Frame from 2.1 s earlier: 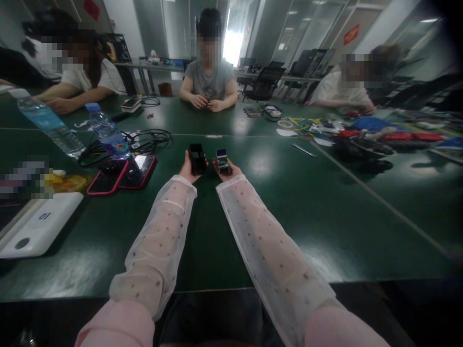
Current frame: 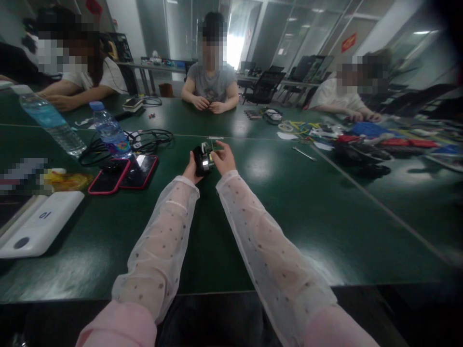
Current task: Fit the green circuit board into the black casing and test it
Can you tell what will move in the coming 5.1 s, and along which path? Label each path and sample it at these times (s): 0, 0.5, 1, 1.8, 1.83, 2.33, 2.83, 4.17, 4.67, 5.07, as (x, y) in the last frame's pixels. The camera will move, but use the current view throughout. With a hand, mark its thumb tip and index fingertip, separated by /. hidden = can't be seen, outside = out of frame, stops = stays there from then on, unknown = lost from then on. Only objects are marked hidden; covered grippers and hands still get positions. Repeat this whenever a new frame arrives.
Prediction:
black casing: (201, 162) (202, 162) (202, 162) (201, 162) (201, 162) (202, 161) (202, 161) (220, 158) (222, 158) (218, 149)
right hand: (215, 152)/(217, 141) (208, 156)/(209, 144) (220, 154)/(220, 153) (231, 159)/(225, 157) stops

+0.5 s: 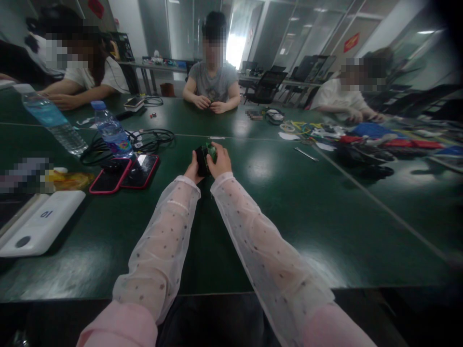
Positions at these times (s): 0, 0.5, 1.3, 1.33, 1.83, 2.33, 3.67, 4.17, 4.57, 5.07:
black casing: (203, 162) (203, 162) (202, 161) (203, 161) (203, 161) (203, 161) (221, 158) (224, 158) (220, 149) (205, 157)
green circuit board: (211, 153) (207, 156) (203, 159) (203, 159) (204, 158) (205, 159) hidden hidden hidden (223, 162)
right hand: (209, 156)/(211, 144) (222, 154)/(222, 153) (232, 159)/(226, 157) stops

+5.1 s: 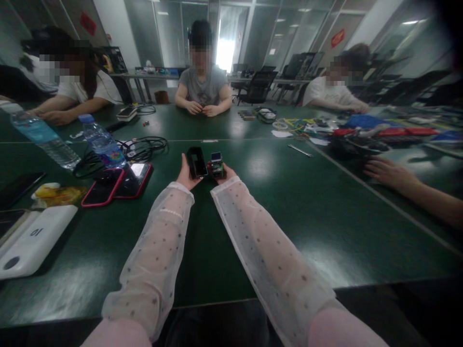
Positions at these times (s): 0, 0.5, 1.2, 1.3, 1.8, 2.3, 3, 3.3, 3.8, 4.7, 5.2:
black casing: (197, 162) (196, 165) (197, 165) (197, 165) (197, 166) (197, 165) (196, 166) (196, 166) (189, 169) (198, 166) (198, 167)
green circuit board: (216, 165) (217, 165) (217, 165) (217, 165) (217, 165) (213, 163) (201, 162) (199, 164) (186, 161) (199, 164) (200, 164)
left hand: (184, 153)/(201, 159) (186, 157)/(202, 162) (186, 158)/(204, 162) (186, 159)/(204, 162) (187, 158)/(204, 162) (186, 158)/(203, 162) (187, 157)/(204, 158) (187, 158)/(202, 159) (187, 163)/(198, 158) (188, 158)/(203, 163) (189, 158)/(202, 163)
right hand: (222, 162)/(215, 159) (222, 163)/(215, 160) (222, 163)/(215, 160) (221, 163)/(215, 160) (222, 163)/(215, 159) (219, 160)/(219, 154) (204, 157)/(202, 148) (203, 153)/(202, 147) (221, 163)/(216, 161) stops

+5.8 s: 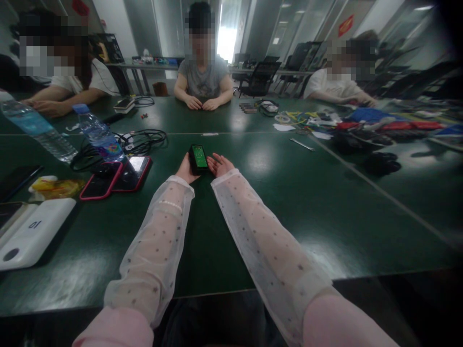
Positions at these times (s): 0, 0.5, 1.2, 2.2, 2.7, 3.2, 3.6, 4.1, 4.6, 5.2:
black casing: (198, 160) (198, 160) (207, 160) (214, 154) (202, 146) (197, 158) stops
green circuit board: (200, 157) (200, 157) hidden hidden (216, 156) (217, 157) (215, 149) (201, 148) (196, 155) (197, 156)
left hand: (190, 150)/(202, 155) (192, 151)/(203, 155) (203, 154)/(205, 157) (222, 158)/(210, 147) (204, 142)/(205, 143) (185, 150)/(203, 154) stops
right hand: (220, 156)/(215, 153) (219, 156)/(215, 153) (220, 153)/(217, 150) (222, 155)/(213, 152) (223, 156)/(216, 152) (222, 155)/(214, 152) (219, 144)/(221, 138) (202, 148)/(204, 136) (202, 150)/(203, 143) (225, 155)/(220, 152)

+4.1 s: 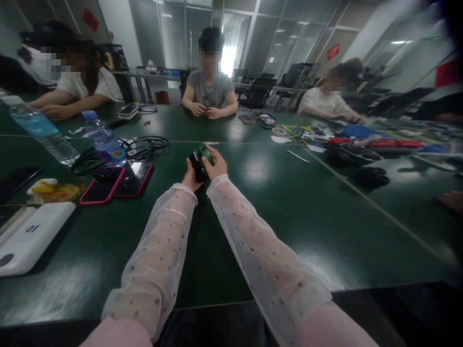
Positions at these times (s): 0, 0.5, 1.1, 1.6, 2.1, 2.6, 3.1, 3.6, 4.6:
black casing: (198, 167) (197, 166) (198, 167) (200, 167) (200, 168) (200, 168) (201, 167) (207, 167) (216, 163)
green circuit board: (205, 156) (198, 162) (199, 164) (201, 165) (202, 165) (202, 165) (204, 164) (213, 166) hidden
left hand: (189, 158)/(206, 159) (185, 159)/(204, 161) (189, 158)/(204, 161) (190, 157)/(206, 162) (190, 158)/(206, 163) (190, 157)/(206, 163) (193, 157)/(207, 162) (204, 161)/(208, 164) (223, 165)/(212, 160)
right hand: (205, 157)/(208, 146) (205, 158)/(206, 151) (226, 164)/(221, 161) (226, 164)/(221, 161) (225, 164)/(221, 161) (225, 164)/(220, 161) (225, 163)/(221, 160) (224, 162)/(221, 159) (224, 162)/(215, 162)

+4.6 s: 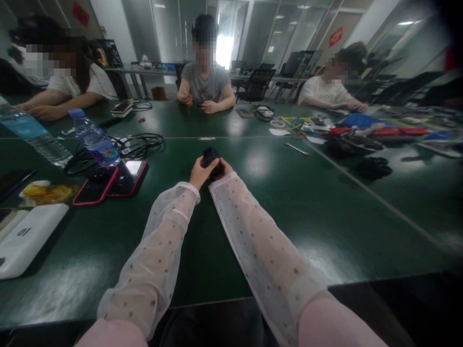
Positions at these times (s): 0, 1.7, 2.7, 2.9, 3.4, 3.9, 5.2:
black casing: (211, 159) (190, 157) (192, 163) stops
left hand: (217, 161)/(207, 156) (177, 147)/(195, 154) (176, 154)/(200, 158) (179, 153)/(202, 159) (179, 154)/(198, 161) stops

